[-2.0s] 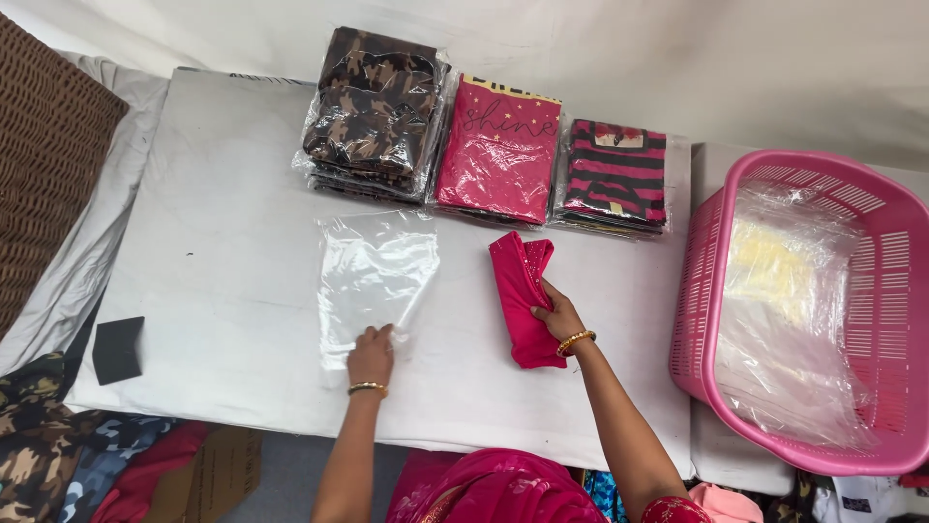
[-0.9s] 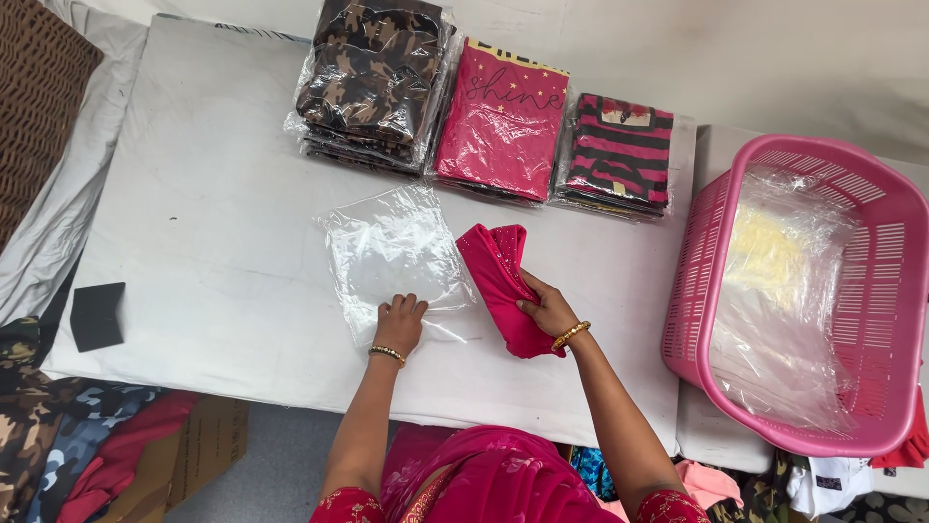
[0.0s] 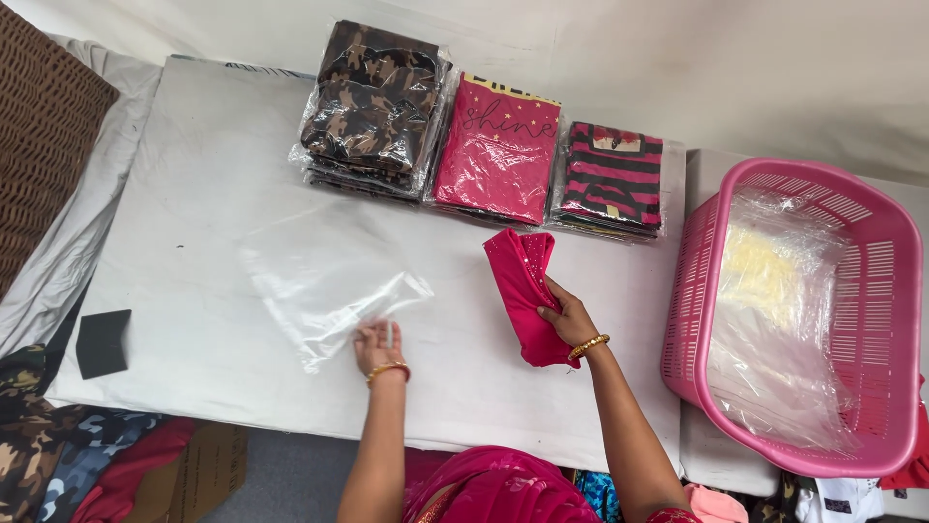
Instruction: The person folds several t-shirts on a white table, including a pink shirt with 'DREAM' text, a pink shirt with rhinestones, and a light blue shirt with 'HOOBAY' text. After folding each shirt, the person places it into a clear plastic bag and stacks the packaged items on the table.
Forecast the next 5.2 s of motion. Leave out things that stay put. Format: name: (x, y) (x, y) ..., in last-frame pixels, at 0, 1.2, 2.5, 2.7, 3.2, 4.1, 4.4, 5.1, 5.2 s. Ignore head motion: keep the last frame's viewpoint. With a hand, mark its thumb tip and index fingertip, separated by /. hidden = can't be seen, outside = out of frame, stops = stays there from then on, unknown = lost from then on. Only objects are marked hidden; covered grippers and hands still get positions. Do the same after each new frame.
pink rhinestone t-shirt: (528, 295) (518, 298) (462, 334) (470, 335) (432, 304) (427, 294) (425, 295) (425, 306) (424, 307)
clear plastic bag: (334, 288) (386, 276) (383, 269) (390, 274) (397, 284) (422, 295) stops
left hand: (369, 326)/(367, 325) (439, 345)/(430, 336) (429, 295)/(429, 294) (447, 309)/(457, 298) (498, 340)/(509, 328) (462, 365)/(472, 335) (464, 366)/(474, 334) (465, 377)/(471, 352) (469, 378)/(475, 354)
right hand: (537, 308)/(541, 272) (529, 312)/(527, 276) (495, 353)/(470, 330) (493, 352)/(463, 323) (458, 330)/(451, 295) (442, 346)/(433, 315) (444, 337)/(441, 292) (443, 360)/(426, 337) (435, 356)/(421, 327)

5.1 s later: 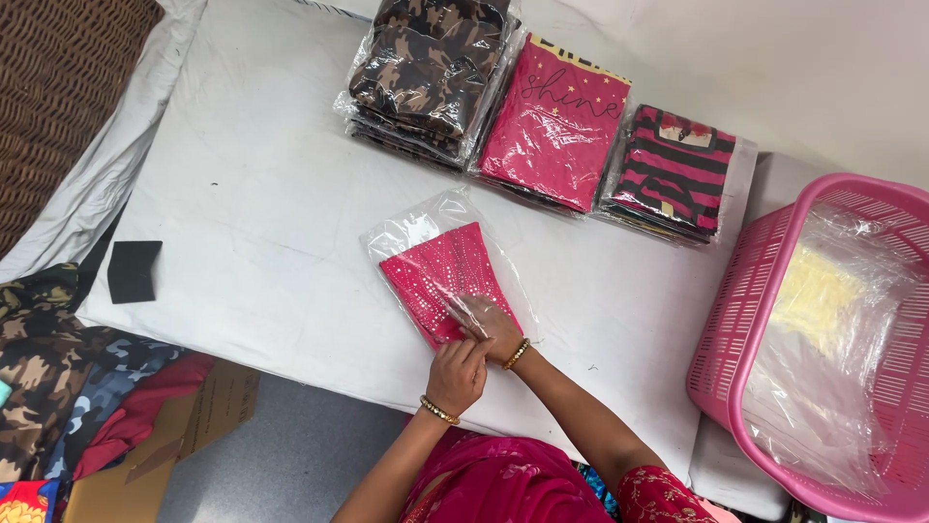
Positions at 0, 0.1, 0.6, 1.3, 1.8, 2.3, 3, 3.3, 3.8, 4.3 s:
pink rhinestone t-shirt: (449, 283) (447, 285) (450, 276) (435, 251) (443, 257) (440, 266) (441, 259) (442, 258) (447, 260) (443, 278)
left hand: (482, 363)/(492, 338) (486, 364)/(495, 341) (475, 414)/(485, 383) (471, 423)/(478, 386) (435, 399)/(452, 381) (410, 363)/(422, 348) (425, 346)/(424, 348) (425, 339)/(423, 342) (406, 319)/(400, 333) (413, 331)/(403, 331)
right hand: (460, 340)/(446, 315) (453, 335)/(441, 304) (447, 329)/(444, 295) (428, 299)/(434, 273) (538, 341)/(525, 328) (537, 303)/(518, 292) (516, 285)/(519, 276) (518, 288)/(519, 275) (517, 279)/(528, 264) (510, 285)/(521, 276)

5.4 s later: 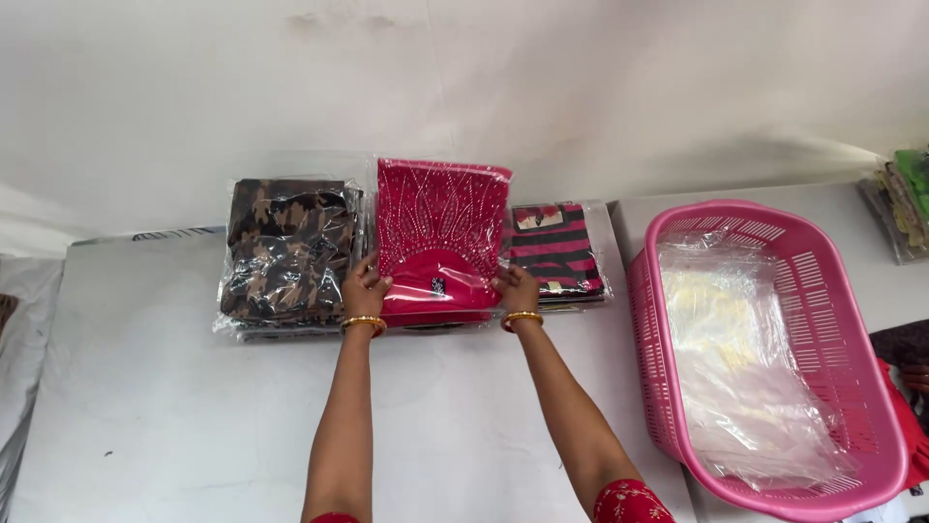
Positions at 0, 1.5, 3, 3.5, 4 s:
pink rhinestone t-shirt: (440, 240) (403, 265) stops
clear plastic bag: (440, 240) (403, 267) stops
left hand: (393, 284)/(378, 258) (420, 389)/(414, 352) unknown
right hand: (494, 282)/(500, 267) (490, 388)/(485, 352) (486, 420)/(481, 387) (411, 452)/(397, 421) (412, 461)/(403, 434)

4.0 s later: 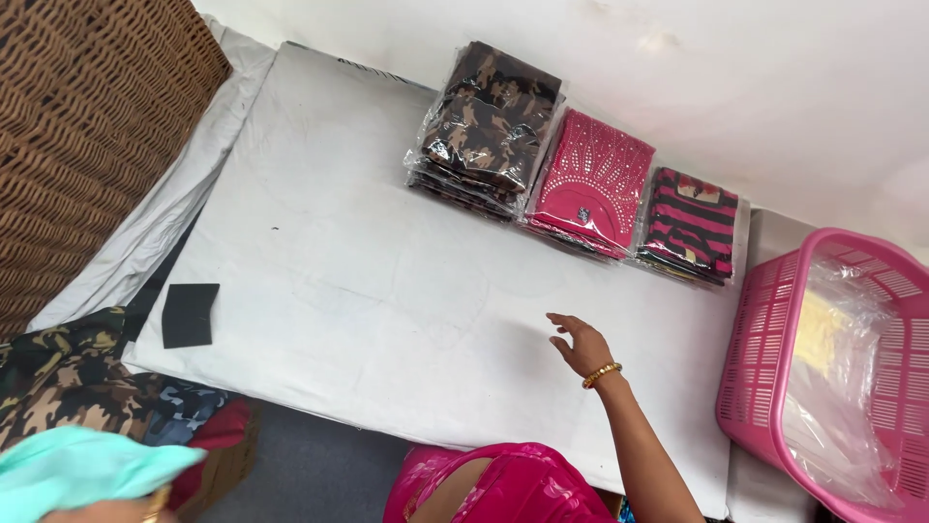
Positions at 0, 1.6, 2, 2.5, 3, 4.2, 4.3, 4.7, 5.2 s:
light blue t-shirt: hidden (470, 286) (502, 285) (626, 281) (594, 310) (549, 322) (551, 324) (550, 327) (558, 335)
right hand: (551, 339)/(549, 315) (526, 368)/(534, 341) (579, 366)/(580, 363) (832, 275)/(836, 264) (670, 427)/(668, 412) (632, 397)/(648, 383) (641, 390)/(649, 380) (660, 390)/(652, 399) (659, 410)/(662, 421)

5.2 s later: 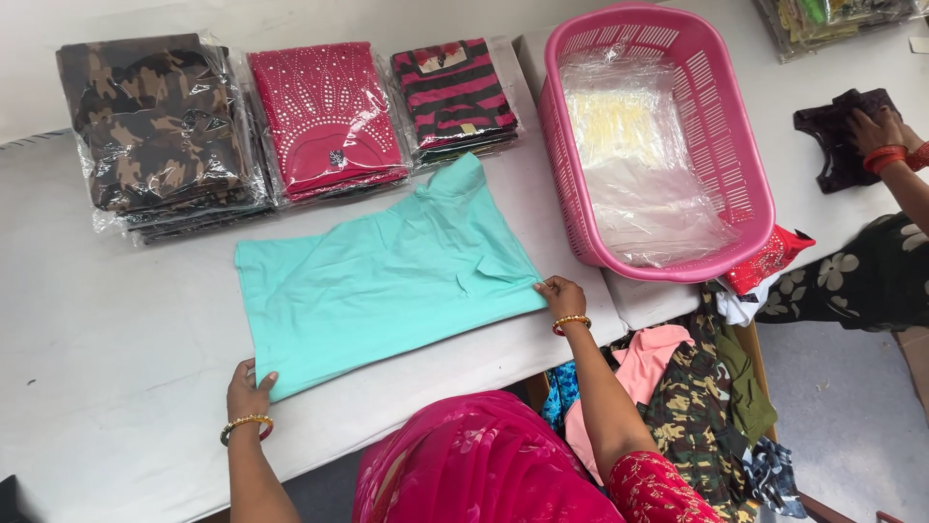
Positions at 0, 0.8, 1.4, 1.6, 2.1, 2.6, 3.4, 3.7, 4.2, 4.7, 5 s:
light blue t-shirt: (392, 291) (384, 292) (382, 292) (383, 286) (378, 281) (375, 308) (384, 305) (381, 303) (384, 305) (381, 306) (376, 303)
left hand: (278, 373)/(262, 362) (273, 376)/(261, 376) (258, 367)/(236, 351) (266, 293)/(255, 271) (247, 268)/(251, 258) (235, 323)/(247, 314) (256, 297)/(257, 283) (267, 312)/(267, 298) (237, 310)/(213, 307) (247, 307)/(234, 284) (236, 302)/(229, 283)
right hand: (533, 286)/(542, 292) (502, 260)/(508, 253) (492, 239)/(497, 227) (475, 203)/(483, 183) (470, 192)/(473, 169) (518, 252)/(515, 237) (484, 213)/(486, 202) (472, 262)/(471, 241) (493, 247)/(494, 232) (490, 226)/(505, 208) (494, 213)/(496, 203)

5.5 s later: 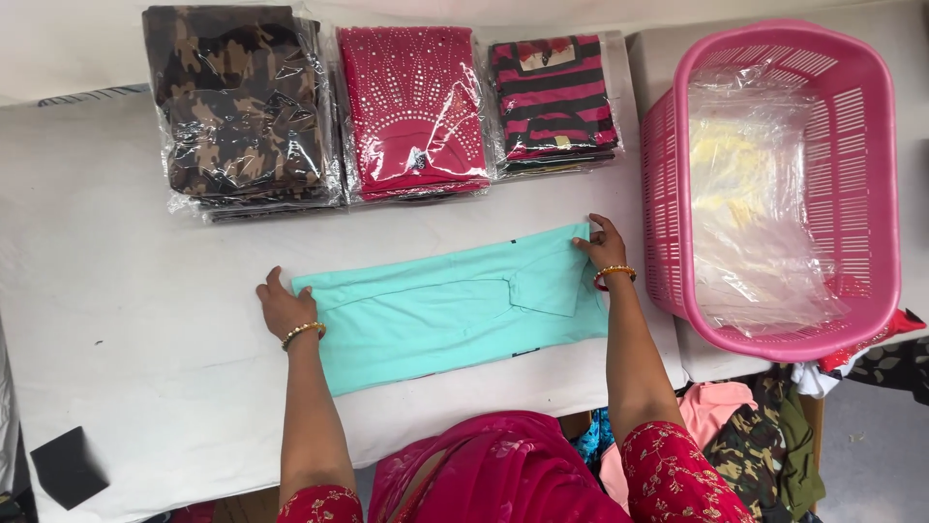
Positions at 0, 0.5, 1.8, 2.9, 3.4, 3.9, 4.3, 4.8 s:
light blue t-shirt: (453, 307) (452, 302) (460, 304) (457, 292) (429, 297) (461, 294) (472, 293) (445, 302)
left hand: (310, 290)/(283, 270) (363, 301)/(348, 274) (396, 337)/(375, 309) (285, 330)/(268, 320) (307, 365)/(282, 368) (388, 359)/(375, 340) (414, 365)/(405, 342) (313, 372)/(304, 370)
right hand: (573, 242)/(591, 216) (574, 276)/(596, 243) (553, 307)/(570, 273) (524, 247)/(526, 217) (297, 281)/(268, 261) (393, 250)/(375, 258) (412, 248)/(397, 251) (322, 263)/(305, 260)

